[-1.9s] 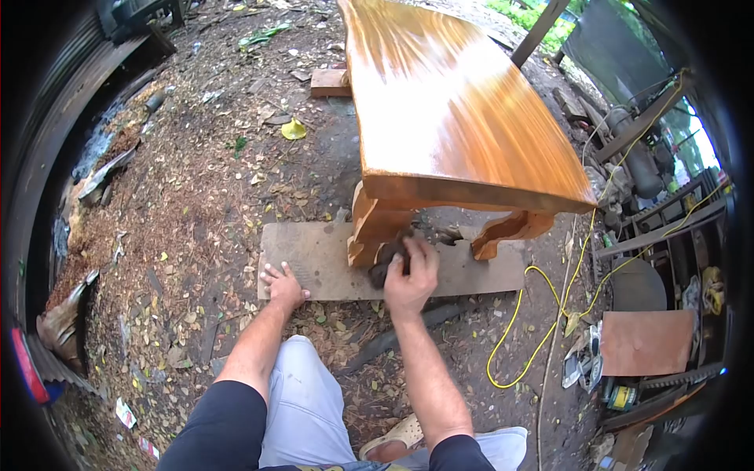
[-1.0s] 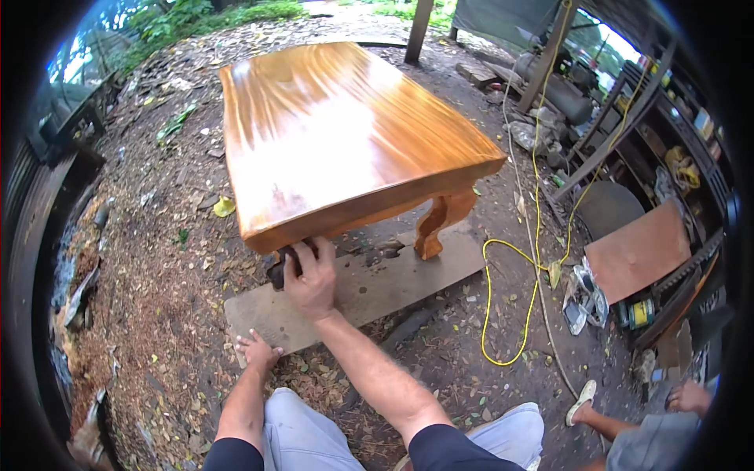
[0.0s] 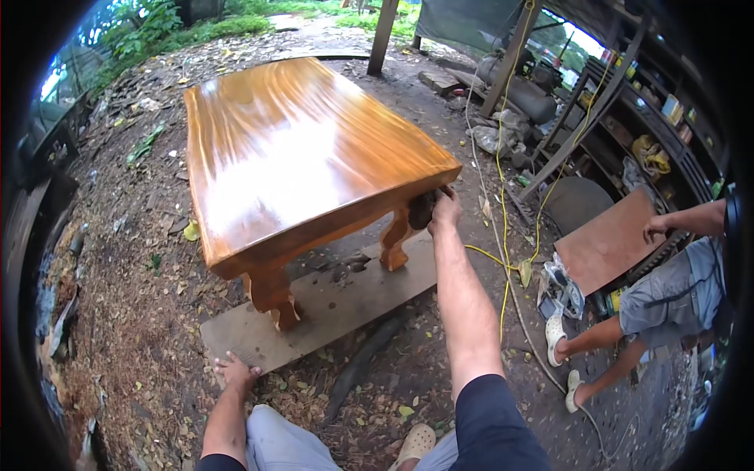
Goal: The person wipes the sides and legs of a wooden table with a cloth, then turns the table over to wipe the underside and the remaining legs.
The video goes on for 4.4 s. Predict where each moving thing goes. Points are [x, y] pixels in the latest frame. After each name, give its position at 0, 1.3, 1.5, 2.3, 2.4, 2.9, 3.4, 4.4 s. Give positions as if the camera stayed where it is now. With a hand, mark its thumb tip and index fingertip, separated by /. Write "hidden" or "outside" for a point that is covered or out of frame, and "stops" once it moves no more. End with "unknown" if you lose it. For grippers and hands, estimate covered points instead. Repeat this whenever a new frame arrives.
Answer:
dark brown cloth: [423, 208] [265, 349] [384, 303] [422, 212] [415, 215] [313, 263] [265, 284] [317, 357]
right hand: [435, 188]/[441, 183] [267, 332]/[276, 325] [391, 285]/[394, 280] [433, 191]/[431, 190] [424, 194]/[423, 193] [326, 243]/[338, 243] [275, 262]/[289, 260] [321, 355]/[324, 344]

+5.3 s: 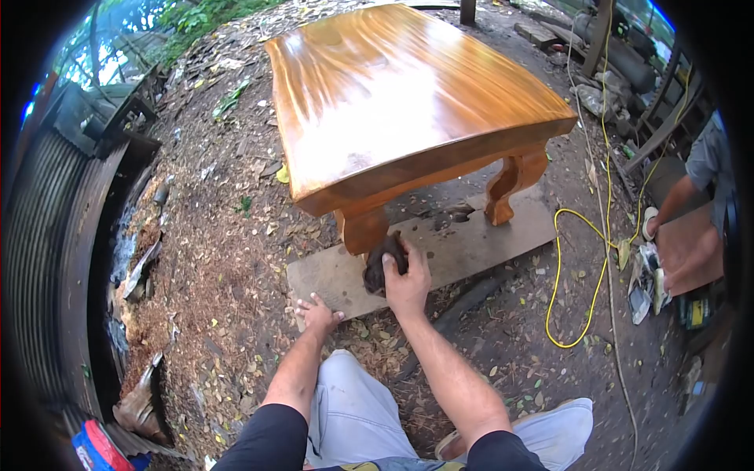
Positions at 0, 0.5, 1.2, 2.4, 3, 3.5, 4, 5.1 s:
dark brown cloth: [383, 261] [360, 238] [372, 260] [381, 258] [387, 251] [394, 271] [375, 264] [359, 249]
right hand: [389, 257]/[401, 239] [363, 239]/[373, 222] [376, 259]/[383, 248] [386, 259]/[391, 244] [394, 250]/[396, 239] [400, 281]/[405, 269] [383, 255]/[388, 251] [366, 238]/[380, 224]

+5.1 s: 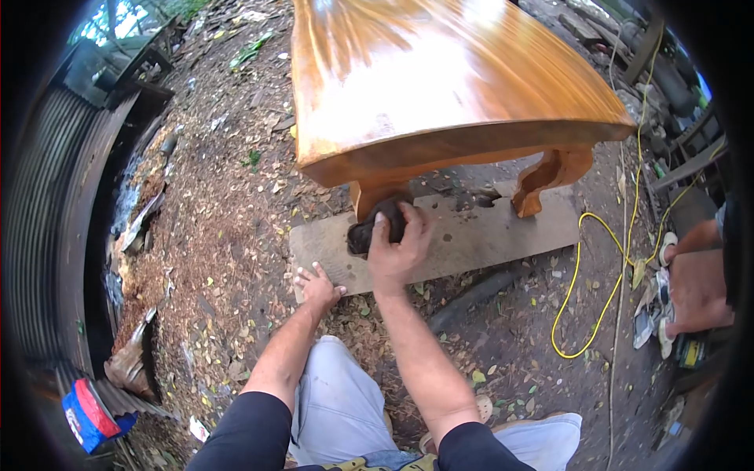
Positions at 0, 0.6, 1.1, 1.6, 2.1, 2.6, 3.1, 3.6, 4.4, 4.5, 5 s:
dark brown cloth: [375, 228] [374, 242] [346, 251] [363, 264] [361, 236] [381, 243] [381, 268] [395, 255] [383, 281] [403, 279] [449, 230]
right hand: [385, 217]/[403, 203] [383, 235]/[398, 230] [354, 245]/[364, 236] [373, 254]/[383, 245] [373, 230]/[388, 217] [394, 234]/[406, 229] [393, 258]/[402, 258] [402, 252]/[411, 245] [398, 268]/[400, 263] [420, 265]/[421, 258] [466, 219]/[459, 212]

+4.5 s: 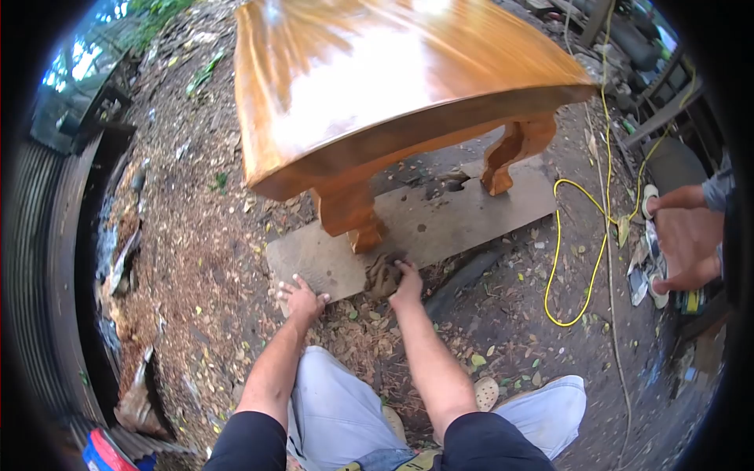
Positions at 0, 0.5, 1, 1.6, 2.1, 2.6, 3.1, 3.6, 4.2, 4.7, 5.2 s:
dark brown cloth: [383, 277] [420, 221] [405, 196] [374, 190] [376, 203] [375, 185] [373, 220] [384, 221] [382, 230] [385, 220] [380, 187]
right hand: [398, 260]/[398, 253] [435, 206]/[428, 200] [407, 189]/[402, 173] [369, 170]/[364, 155] [371, 181]/[364, 171] [377, 175]/[374, 164] [376, 212]/[373, 202] [382, 211]/[378, 198] [382, 219]/[377, 208] [390, 204]/[384, 189] [383, 170]/[377, 157]

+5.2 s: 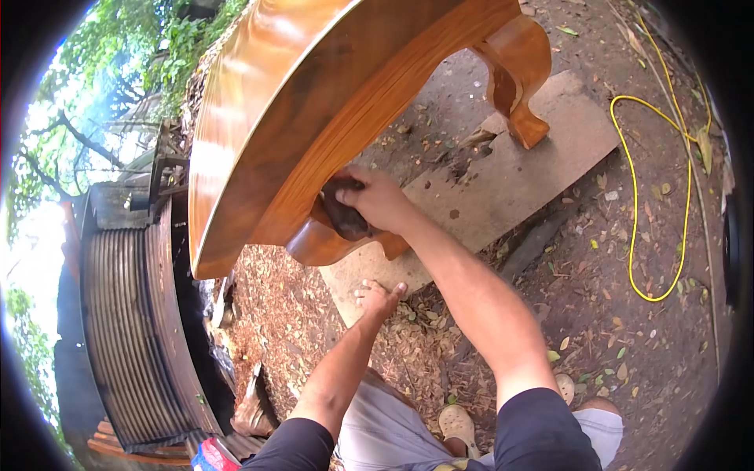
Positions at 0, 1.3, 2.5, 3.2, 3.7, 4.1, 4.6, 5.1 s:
dark brown cloth: [344, 208] [393, 221] [373, 218] [397, 223] [407, 234] [416, 240] [404, 226] [404, 226]
right hand: [337, 191]/[332, 177] [387, 214]/[383, 206] [376, 207]/[363, 202] [394, 215]/[387, 208] [408, 227]/[404, 224] [415, 229]/[412, 227] [403, 213]/[403, 211] [405, 218]/[407, 216]

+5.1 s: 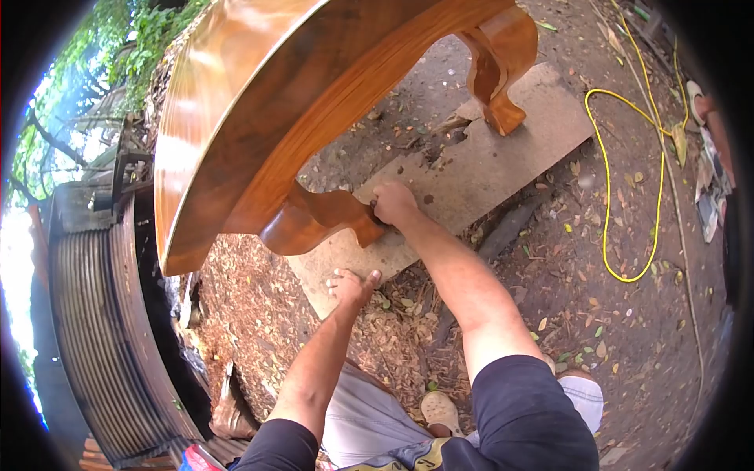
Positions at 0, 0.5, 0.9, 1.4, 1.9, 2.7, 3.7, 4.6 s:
dark brown cloth: [377, 212] [378, 212] [383, 216] [375, 216] [323, 203] [351, 202] [458, 286] [342, 379]
right hand: [378, 204]/[379, 202] [381, 202]/[378, 199] [385, 210]/[382, 209] [363, 199]/[359, 194] [311, 187]/[305, 178] [353, 192]/[341, 188] [448, 269]/[446, 259] [328, 368]/[331, 343]

